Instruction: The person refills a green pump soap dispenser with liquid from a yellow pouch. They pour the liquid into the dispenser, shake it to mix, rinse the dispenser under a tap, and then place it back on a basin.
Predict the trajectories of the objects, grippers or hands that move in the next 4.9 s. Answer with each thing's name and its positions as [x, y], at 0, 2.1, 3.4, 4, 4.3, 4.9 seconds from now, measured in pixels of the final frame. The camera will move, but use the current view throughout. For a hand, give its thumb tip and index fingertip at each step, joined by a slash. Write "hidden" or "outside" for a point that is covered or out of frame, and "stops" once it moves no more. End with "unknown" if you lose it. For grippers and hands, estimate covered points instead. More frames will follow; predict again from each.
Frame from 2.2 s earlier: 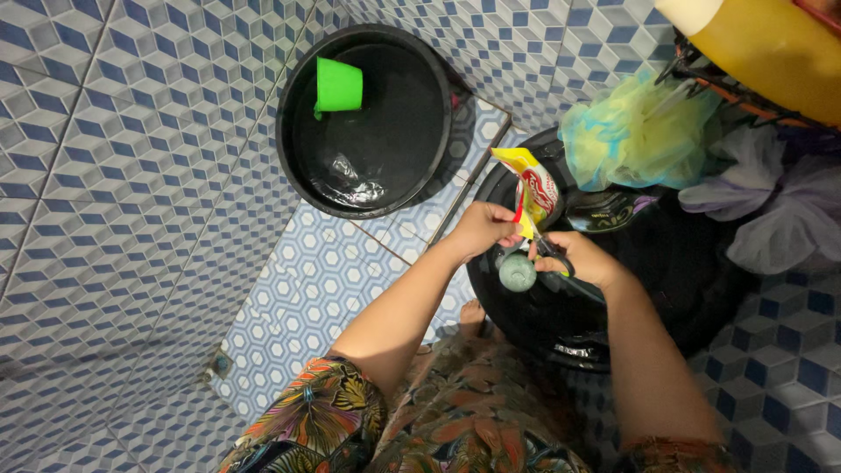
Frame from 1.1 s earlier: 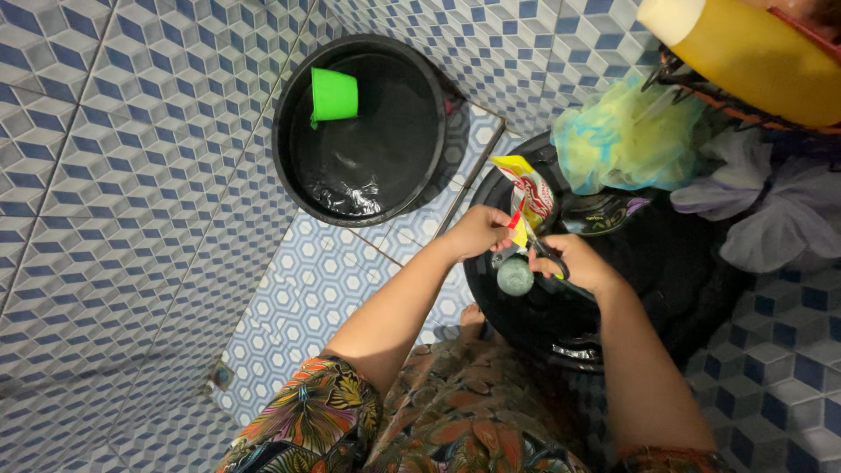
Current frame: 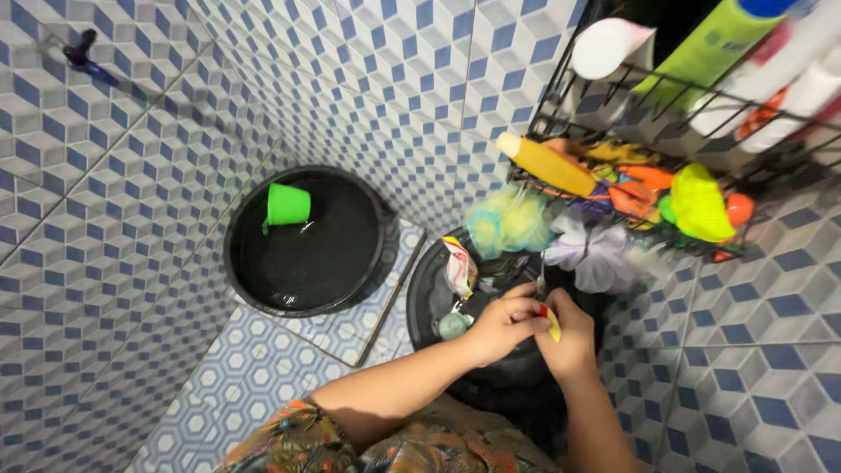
yellow soap refill pouch: [460, 268] [460, 268] [460, 268] [454, 271] [451, 273] [456, 321]
red and yellow pouch corner: [551, 322] [471, 300] [509, 315] stops
left hand: [545, 324]/[548, 312] [460, 306]/[461, 298] [460, 336]/[440, 309] [443, 345]/[412, 309] [419, 367]/[393, 342] [432, 368]/[436, 298]
right hand: [532, 312]/[549, 310] [769, 226]/[776, 209] [495, 281]/[483, 272] [465, 271]/[454, 261] [470, 263]/[463, 259] [494, 302]/[482, 297]

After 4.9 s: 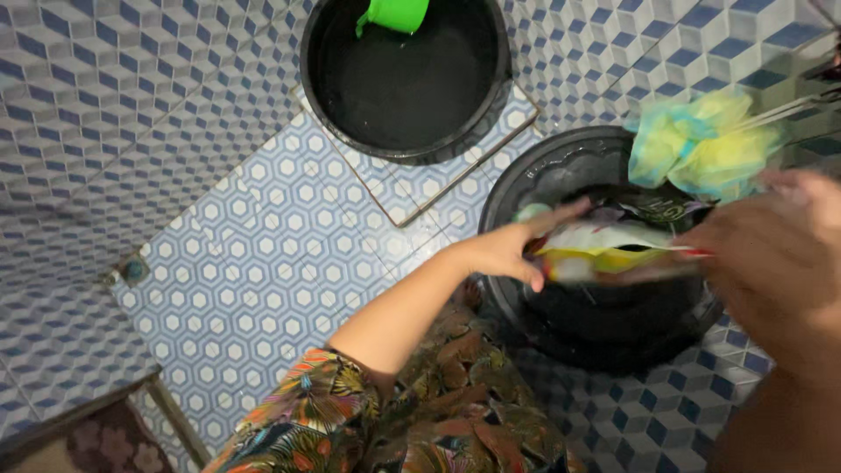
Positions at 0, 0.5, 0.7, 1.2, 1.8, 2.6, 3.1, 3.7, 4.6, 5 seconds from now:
yellow soap refill pouch: [615, 254] [509, 324] [492, 335] [503, 287] [499, 269] [503, 267] stops
left hand: [540, 294]/[583, 204] [477, 287]/[487, 298] [455, 289]/[469, 308] [471, 255]/[475, 275] [479, 243]/[482, 264] [487, 240]/[487, 260] [488, 238]/[484, 263] [491, 236]/[482, 263] stops
right hand: [707, 257]/[694, 241] [562, 298]/[565, 299] [537, 342]/[532, 312] [549, 293]/[533, 267] [543, 270]/[532, 250] [547, 264]/[534, 253] stops

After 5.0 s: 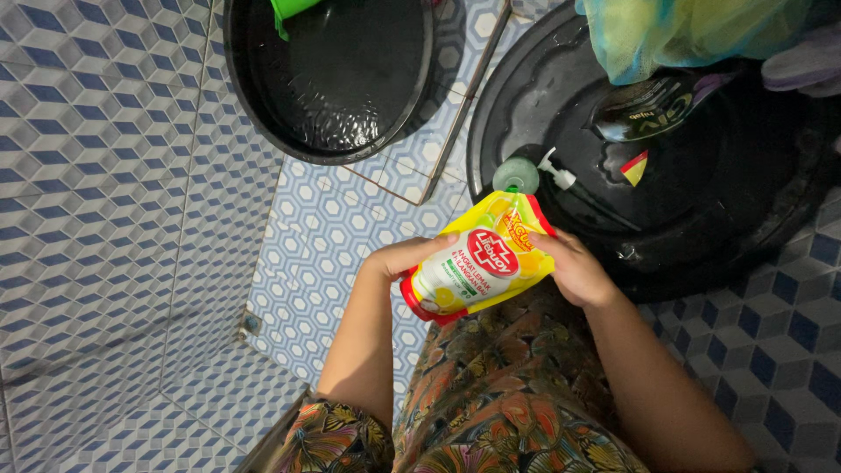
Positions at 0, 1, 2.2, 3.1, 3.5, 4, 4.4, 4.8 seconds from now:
yellow soap refill pouch: [480, 260] [480, 260] [491, 290] [466, 450] [424, 441] [427, 295] [455, 275] [460, 267]
left hand: [452, 237]/[459, 261] [453, 239]/[455, 258] [433, 280]/[464, 268] [412, 420]/[463, 383] [387, 406]/[436, 380] [424, 263]/[447, 261] [455, 242]/[473, 241] [461, 238]/[474, 238]
right hand: [535, 237]/[517, 230] [535, 239]/[518, 230] [499, 339]/[528, 283] [417, 455]/outside [391, 436]/[465, 470] [399, 290]/[456, 310] [424, 270]/[473, 283] [425, 262]/[471, 266]

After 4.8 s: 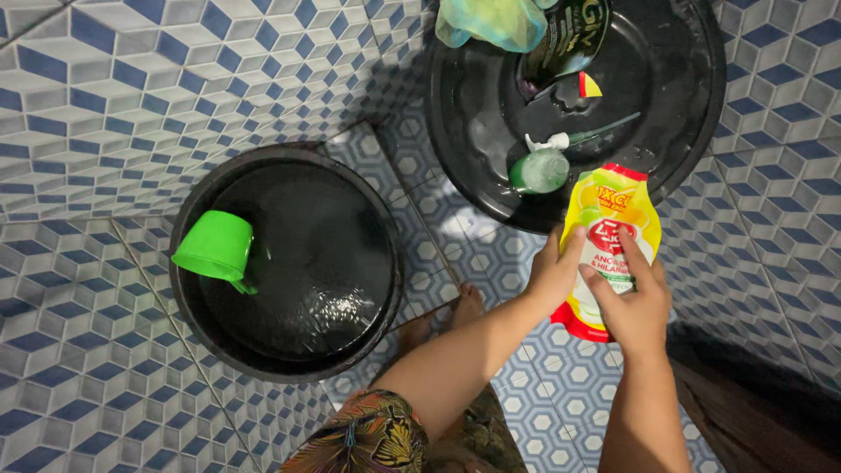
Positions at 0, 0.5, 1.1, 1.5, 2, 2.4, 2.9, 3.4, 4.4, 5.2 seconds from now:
yellow soap refill pouch: [608, 247] [599, 237] [596, 234] [586, 231] [574, 227] [608, 204] [705, 188] [713, 147] [746, 178] [746, 178]
green soap dispenser bottle: [540, 171] [540, 171] [540, 171] [540, 171] [540, 171] [540, 171] [540, 171] [540, 171] [537, 166] [663, 208]
left hand: [579, 230]/[577, 226] [572, 223]/[571, 220] [571, 222]/[572, 222] [574, 222]/[577, 224] [576, 222]/[572, 210] [609, 239]/[592, 208] [642, 233]/[655, 180] [650, 201]/[639, 151] [548, 195]/[548, 137] [685, 288]/[687, 157]
right hand: [586, 274]/[622, 231] [585, 266]/[616, 222] [585, 266]/[615, 222] [587, 265]/[616, 226] [596, 262]/[618, 218] [619, 269]/[653, 206] [734, 189]/[708, 176] [743, 145]/[731, 130] [604, 271]/[613, 259] [688, 278]/[802, 214]

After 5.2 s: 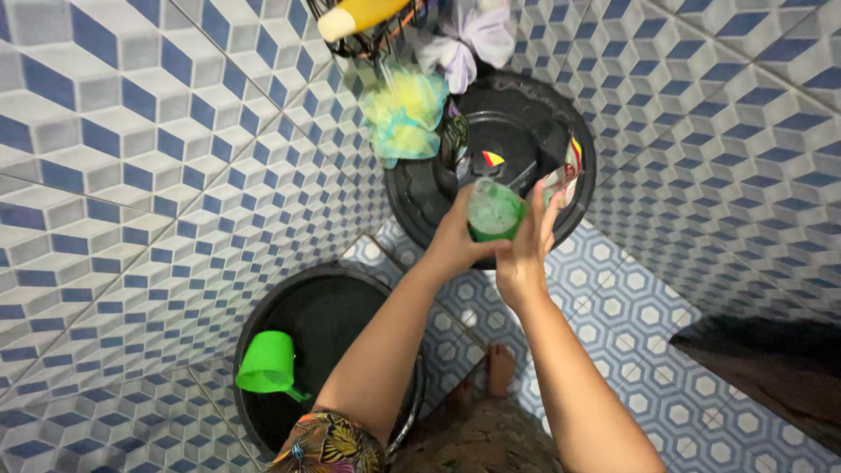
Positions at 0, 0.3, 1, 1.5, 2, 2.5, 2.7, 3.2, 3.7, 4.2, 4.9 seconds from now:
green soap dispenser bottle: [495, 212] [511, 206] [523, 192] [523, 195] [503, 199] [506, 225] [524, 233] [526, 235] [534, 231] [546, 231] [530, 225]
left hand: [508, 245]/[481, 184] [529, 235]/[499, 185] [529, 221]/[494, 170] [537, 262]/[489, 177] [519, 258]/[461, 178] [509, 288]/[483, 192] [526, 306]/[510, 197] [533, 309]/[522, 201] [537, 311]/[539, 193] [546, 309]/[558, 184] [532, 305]/[543, 185]
right hand: [495, 237]/[534, 190] [507, 239]/[551, 180] [503, 227]/[537, 169] [477, 254]/[519, 132] [475, 291]/[506, 180] [616, 224]/[537, 145] [637, 180]/[511, 144] [690, 213]/[550, 190] [775, 151]/[613, 134] [784, 67]/[554, 101] outside/[625, 143]

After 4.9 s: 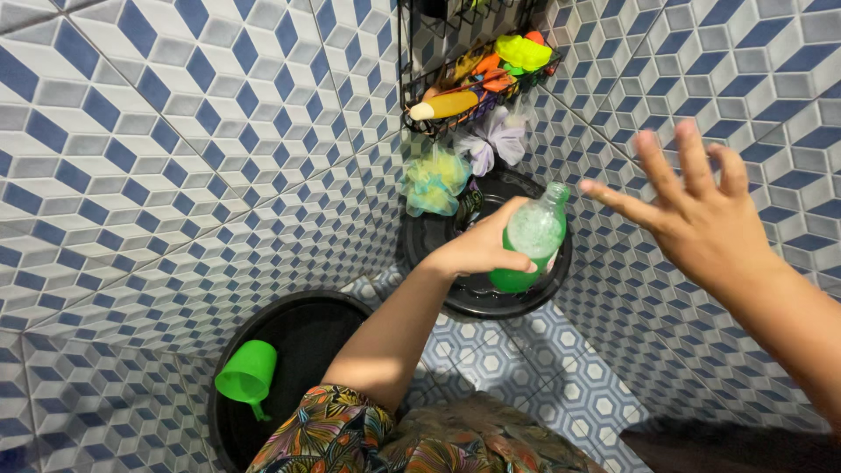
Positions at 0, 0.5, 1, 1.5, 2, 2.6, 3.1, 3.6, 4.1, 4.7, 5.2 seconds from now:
green soap dispenser bottle: [531, 239] [539, 247] [538, 252] [531, 240] [526, 247] [525, 235] [527, 223] [539, 226] [550, 230] [559, 250] [565, 269]
left hand: [529, 269]/[543, 212] [526, 280]/[539, 219] [524, 282]/[542, 223] [524, 275]/[529, 213] [528, 283]/[530, 219] [520, 272]/[522, 194] [527, 255]/[523, 179] [540, 260]/[525, 182] [557, 267]/[534, 191] [556, 273]/[544, 212] [556, 281]/[561, 228]
right hand: [677, 184]/[582, 185] [620, 235]/[602, 248] [612, 243]/[593, 264] [606, 246]/[565, 181] [616, 227]/[549, 198] [512, 286]/[556, 229] [527, 274]/[551, 234] [558, 270]/[574, 233] [565, 273]/[596, 235] [552, 284]/[590, 229] [557, 283]/[586, 227]

